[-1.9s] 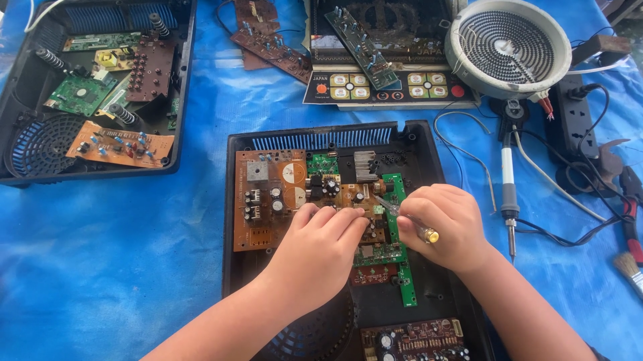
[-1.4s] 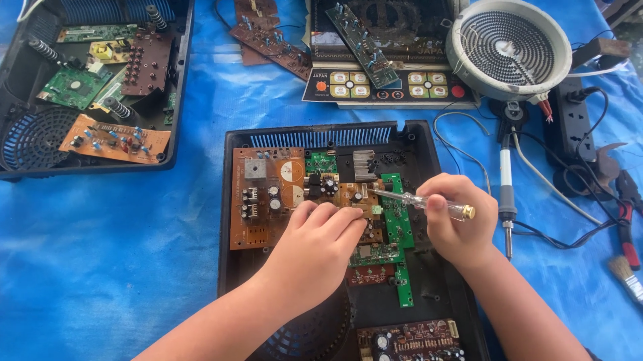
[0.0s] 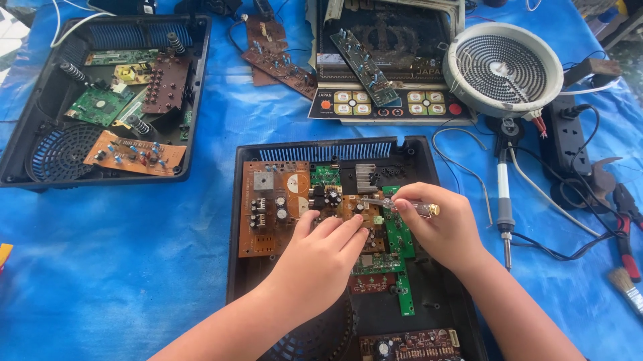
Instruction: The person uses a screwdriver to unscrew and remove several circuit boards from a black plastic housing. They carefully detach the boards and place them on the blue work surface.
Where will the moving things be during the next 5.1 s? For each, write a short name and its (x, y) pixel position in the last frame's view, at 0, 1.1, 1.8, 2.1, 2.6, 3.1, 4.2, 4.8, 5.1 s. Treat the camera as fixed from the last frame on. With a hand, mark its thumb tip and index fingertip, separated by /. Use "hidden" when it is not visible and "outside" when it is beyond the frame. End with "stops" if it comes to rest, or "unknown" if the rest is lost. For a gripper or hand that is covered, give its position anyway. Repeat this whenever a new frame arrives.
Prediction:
clear tester screwdriver with gold cap: (400, 206) (402, 206) (401, 207) (410, 204) (403, 216) (405, 222) (395, 232) (377, 245) (380, 247)
left hand: (347, 253)/(364, 232) (344, 253)/(363, 232) (347, 255)/(364, 233) (351, 255)/(363, 234) (350, 252)/(365, 233) (342, 248)/(361, 224) (374, 277)/(384, 260) (381, 290)/(381, 268) (382, 289)/(382, 266)
right hand: (397, 201)/(394, 201) (401, 199)/(398, 201) (396, 205)/(394, 203) (416, 194)/(407, 200) (397, 213)/(398, 214) (400, 221)/(402, 222) (388, 242)/(390, 231) (363, 251)/(375, 243) (367, 250)/(374, 246)

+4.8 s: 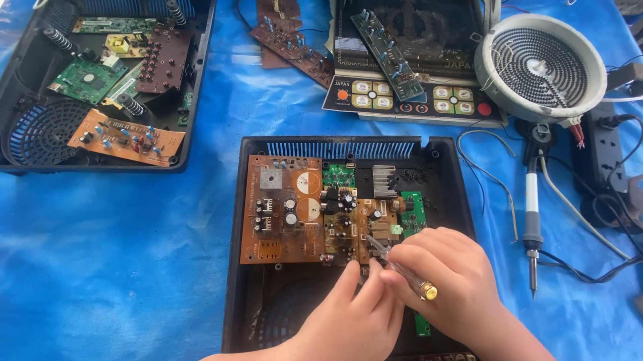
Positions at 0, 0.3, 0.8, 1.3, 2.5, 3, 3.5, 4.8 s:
clear tester screwdriver with gold cap: (400, 266) (404, 269) (414, 270) (479, 236) (478, 233) (478, 234) (476, 235) (449, 243)
left hand: (396, 310)/(396, 285) (397, 310)/(397, 282) (399, 311)/(400, 281) (399, 323)/(397, 285) (409, 341)/(389, 321) (395, 341)/(384, 297) (393, 353)/(376, 297) (389, 295)/(387, 244)
right hand: (384, 273)/(396, 262) (389, 273)/(395, 266) (411, 277)/(409, 268) (520, 224)/(486, 231) (516, 217)/(484, 228) (512, 219)/(481, 227) (510, 220)/(481, 228) (458, 223)/(442, 243)

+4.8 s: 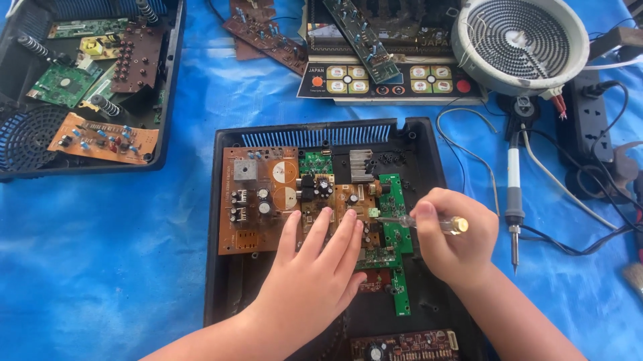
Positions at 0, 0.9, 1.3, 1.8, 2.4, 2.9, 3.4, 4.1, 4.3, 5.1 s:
clear tester screwdriver with gold cap: (420, 223) (415, 228) (416, 227) (436, 230) (420, 240) (422, 251) (427, 240) (419, 224) (418, 221) (422, 220)
left hand: (366, 277)/(362, 227) (354, 270)/(361, 227) (354, 271)/(361, 228) (356, 272)/(362, 228) (357, 271)/(361, 226) (357, 270)/(362, 225) (357, 271)/(361, 225) (354, 273)/(358, 242) (349, 262)/(357, 243) (343, 261)/(356, 246)
right hand: (427, 201)/(415, 223) (415, 207)/(413, 228) (417, 208)/(420, 232) (456, 205)/(438, 224) (417, 228)/(417, 243) (410, 244)/(414, 250) (437, 229)/(421, 234) (425, 207)/(413, 217) (425, 203)/(411, 214) (426, 196)/(412, 211)

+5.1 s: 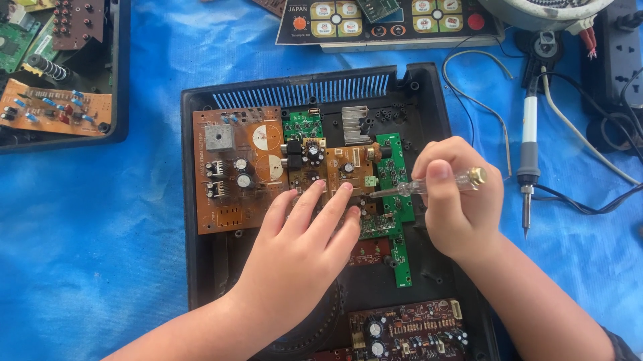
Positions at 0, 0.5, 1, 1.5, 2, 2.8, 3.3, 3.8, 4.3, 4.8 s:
clear tester screwdriver with gold cap: (426, 187) (421, 186) (477, 205) (405, 215) (406, 220) (444, 197) (422, 197) (430, 198) (429, 206) (426, 204)
right hand: (432, 160)/(414, 177) (427, 161)/(412, 180) (484, 169)/(467, 196) (395, 205)/(402, 204) (407, 227)/(403, 217) (462, 167)/(431, 197) (421, 168)/(404, 197) (433, 168)/(417, 198) (428, 183)/(411, 206) (418, 182)/(408, 207)

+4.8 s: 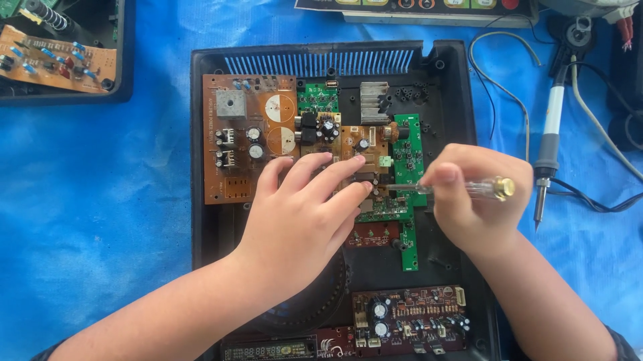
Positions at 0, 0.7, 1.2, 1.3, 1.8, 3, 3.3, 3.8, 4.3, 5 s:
clear tester screwdriver with gold cap: (448, 188) (448, 182) (479, 196) (476, 198) (469, 202) (444, 197) (448, 197) (438, 189) (448, 192) (456, 186)
left hand: (353, 205)/(363, 194) (352, 206)/(365, 193) (351, 205)/(364, 189) (351, 206)/(364, 190) (351, 206)/(364, 189) (351, 207)/(365, 191) (349, 206)/(365, 190) (346, 202)/(365, 179) (341, 200)/(360, 177) (339, 201)/(360, 181)
right hand: (446, 163)/(426, 190) (454, 151)/(432, 176) (496, 163)/(460, 190) (485, 163)/(456, 193) (473, 171)/(450, 200) (434, 177)/(427, 195) (432, 180)/(427, 193) (429, 175)/(421, 189) (463, 178)/(432, 186) (474, 164)/(437, 182)

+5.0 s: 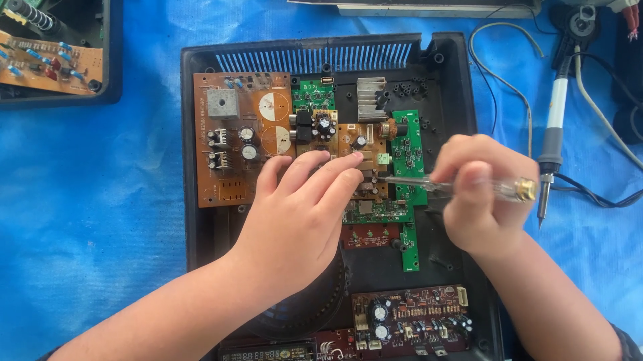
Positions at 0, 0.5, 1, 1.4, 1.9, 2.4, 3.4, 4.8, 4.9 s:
clear tester screwdriver with gold cap: (456, 186) (446, 181) (480, 199) (435, 223) (430, 212) (434, 208) (435, 202) (433, 217) (428, 225)
left hand: (336, 202)/(357, 180) (338, 202)/(354, 184) (328, 199)/(352, 181) (338, 205)/(368, 172) stops
right hand: (476, 163)/(437, 180) (444, 157)/(423, 178) (494, 186)/(462, 193) (425, 248)/(417, 214) (409, 220)/(409, 207) (412, 210)/(412, 204) (398, 192)/(407, 201) (399, 207)/(409, 213) (393, 221)/(405, 218)

